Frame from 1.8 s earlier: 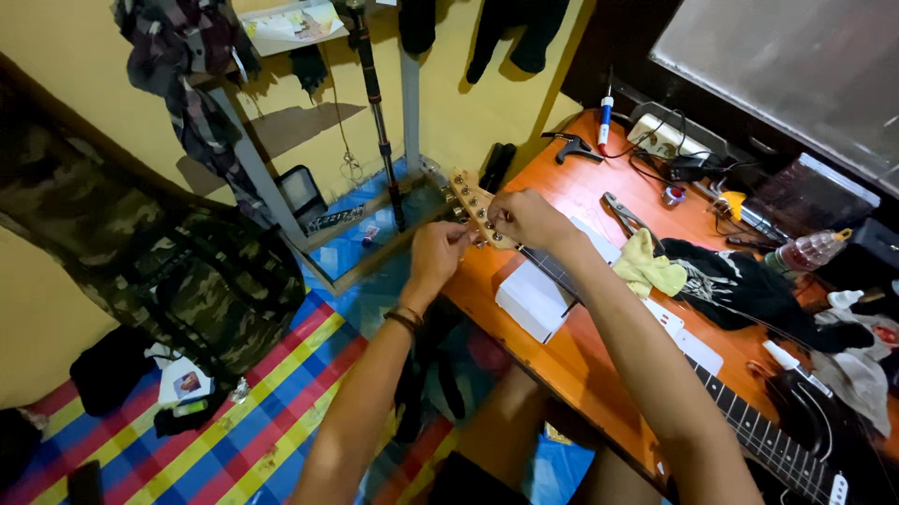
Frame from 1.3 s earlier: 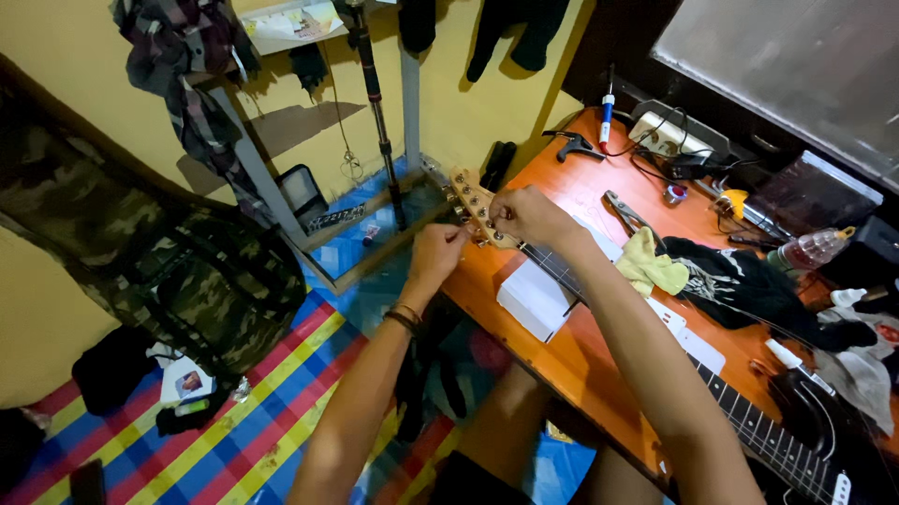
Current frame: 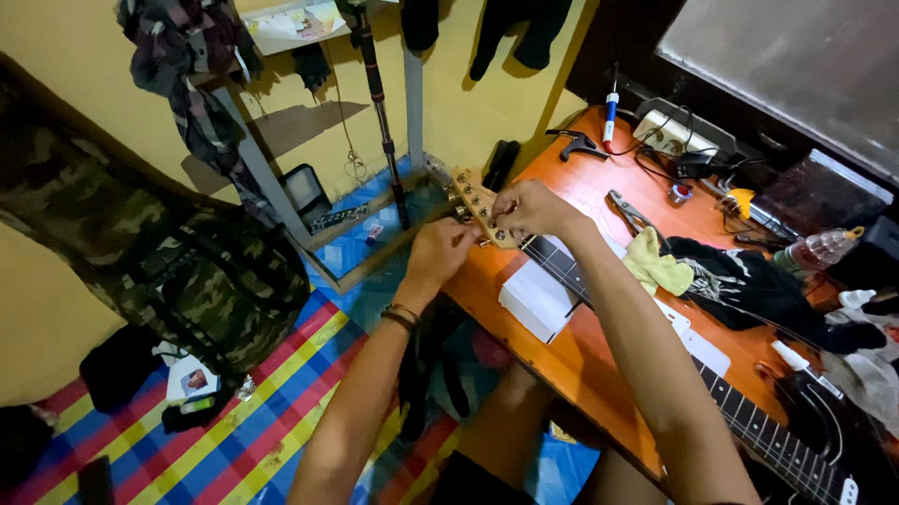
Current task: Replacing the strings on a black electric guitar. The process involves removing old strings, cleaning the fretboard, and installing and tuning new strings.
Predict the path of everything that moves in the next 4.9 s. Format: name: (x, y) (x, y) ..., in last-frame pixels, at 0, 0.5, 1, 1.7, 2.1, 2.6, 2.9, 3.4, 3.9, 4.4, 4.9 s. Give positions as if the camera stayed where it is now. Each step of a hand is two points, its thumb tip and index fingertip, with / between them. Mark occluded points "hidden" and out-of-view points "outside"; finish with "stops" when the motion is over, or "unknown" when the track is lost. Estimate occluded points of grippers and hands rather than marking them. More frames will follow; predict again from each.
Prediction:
left hand: (479, 232)/(469, 244) (472, 241)/(467, 236) (494, 226)/(490, 222) (489, 225)/(492, 221) (491, 223)/(492, 222) (492, 225)/(493, 224) (491, 226)/(492, 224) (491, 227)/(493, 221) (492, 227)/(491, 222) (493, 225)/(494, 221) (483, 232)/(478, 223)

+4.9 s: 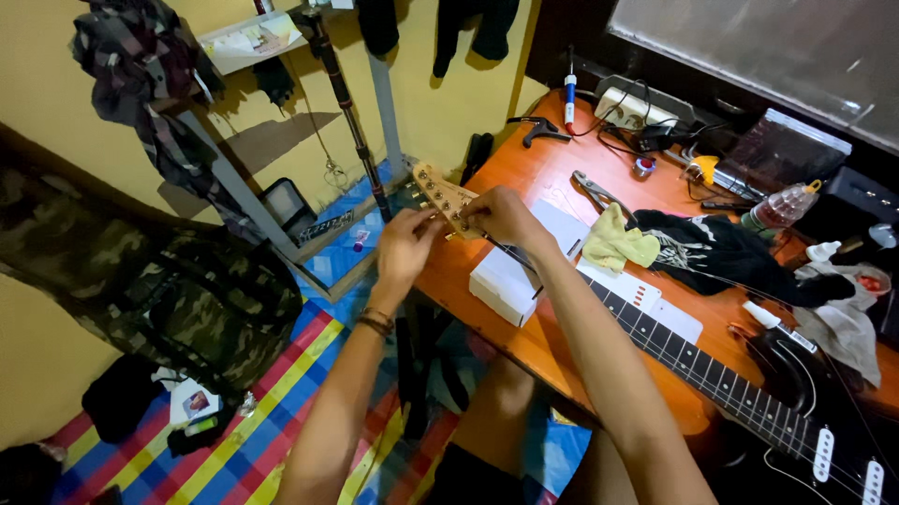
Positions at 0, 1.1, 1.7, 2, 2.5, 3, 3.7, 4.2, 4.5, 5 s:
left hand: (445, 225)/(441, 216) (442, 229)/(439, 228) (436, 233)/(436, 226) (436, 229)/(438, 240) (442, 229)/(441, 228) stops

